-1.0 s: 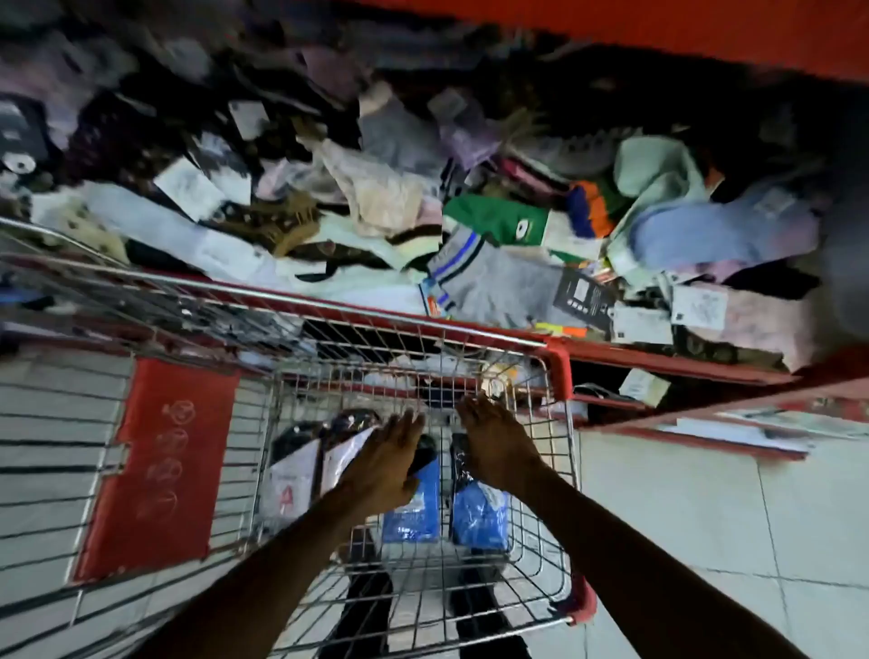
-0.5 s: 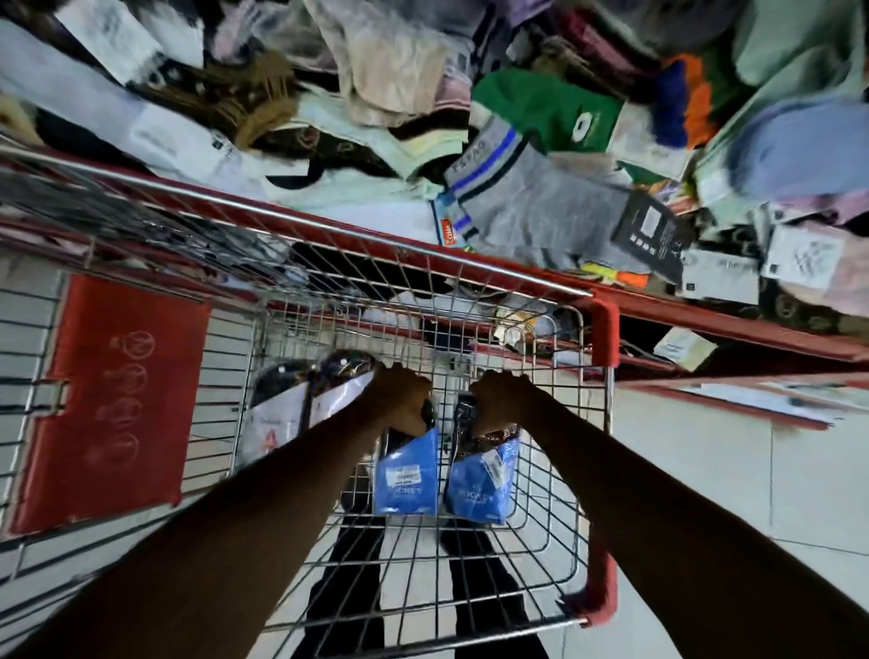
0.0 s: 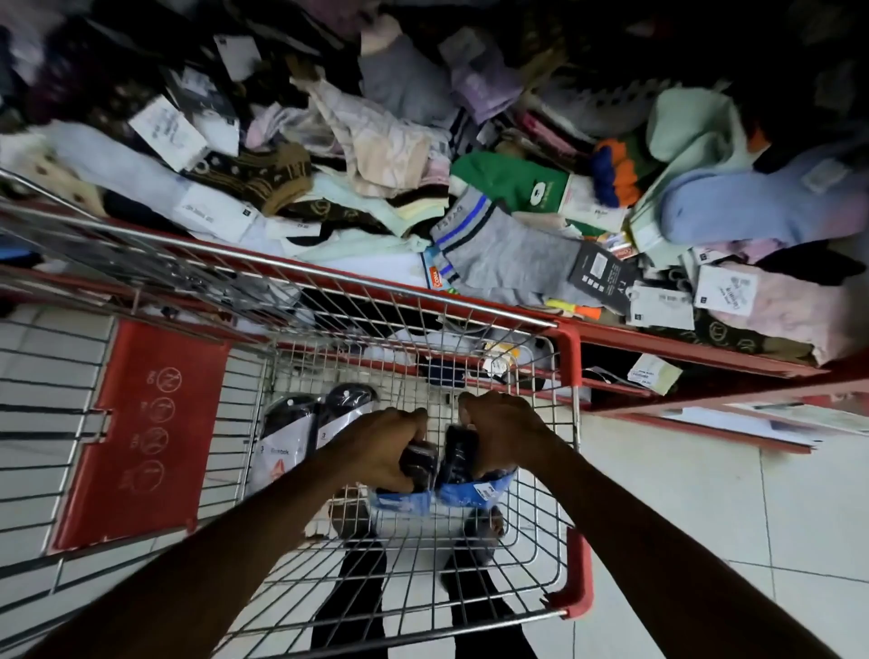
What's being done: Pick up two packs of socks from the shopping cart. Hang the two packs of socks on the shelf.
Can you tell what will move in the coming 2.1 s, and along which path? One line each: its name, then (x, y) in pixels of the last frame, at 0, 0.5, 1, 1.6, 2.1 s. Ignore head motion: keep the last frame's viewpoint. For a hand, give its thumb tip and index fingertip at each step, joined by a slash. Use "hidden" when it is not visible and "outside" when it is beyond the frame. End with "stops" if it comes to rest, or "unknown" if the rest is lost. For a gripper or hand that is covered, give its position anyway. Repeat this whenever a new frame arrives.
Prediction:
blue and black Jockey sock pack: (406, 480) (357, 288) hidden hidden hidden
blue and black Jockey sock pack: (471, 472) (623, 281) hidden hidden hidden
left hand: (408, 485)/(414, 443) (374, 318)/(398, 181) unknown
right hand: (471, 474)/(469, 420) (565, 277)/(568, 154) unknown

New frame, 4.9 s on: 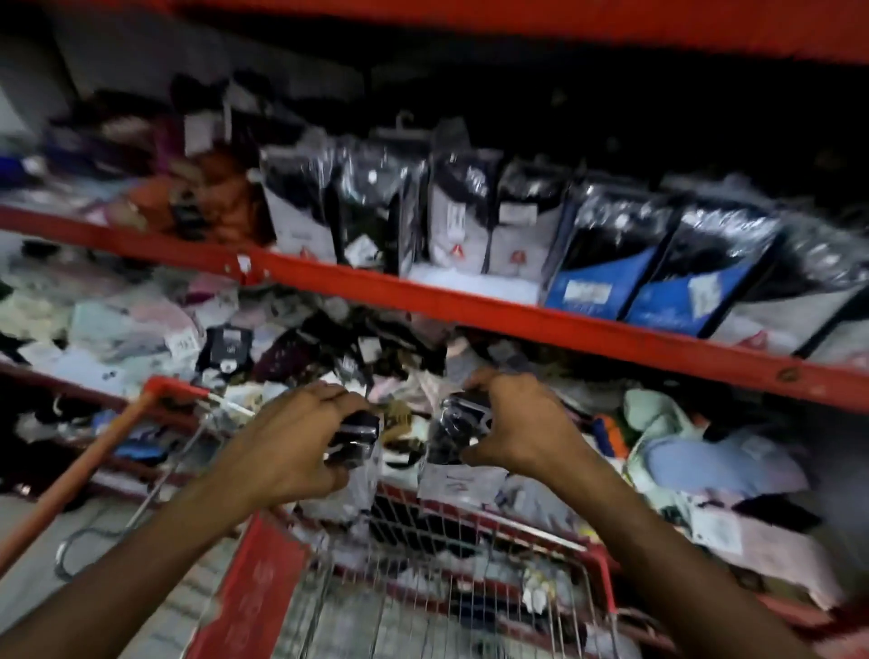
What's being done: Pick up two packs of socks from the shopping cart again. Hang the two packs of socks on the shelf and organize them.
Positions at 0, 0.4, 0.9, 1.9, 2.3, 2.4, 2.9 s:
white and black Reebok sock pack: (344, 469) (410, 258) (446, 199) (444, 227) stops
white and black Reebok sock pack: (462, 451) (533, 266) (534, 206) (518, 242) stops
left hand: (349, 472)/(372, 402) (420, 265)/(445, 184) (473, 187)/(485, 121) (464, 192)/(479, 162) (487, 198)/(501, 152) (498, 203)/(511, 156) (508, 202)/(504, 171)
right hand: (462, 455)/(467, 396) (538, 263)/(545, 187) (536, 191)/(543, 130) (511, 203)/(515, 168) (541, 182)/(566, 132) (578, 183)/(608, 141) (640, 197)/(679, 171)

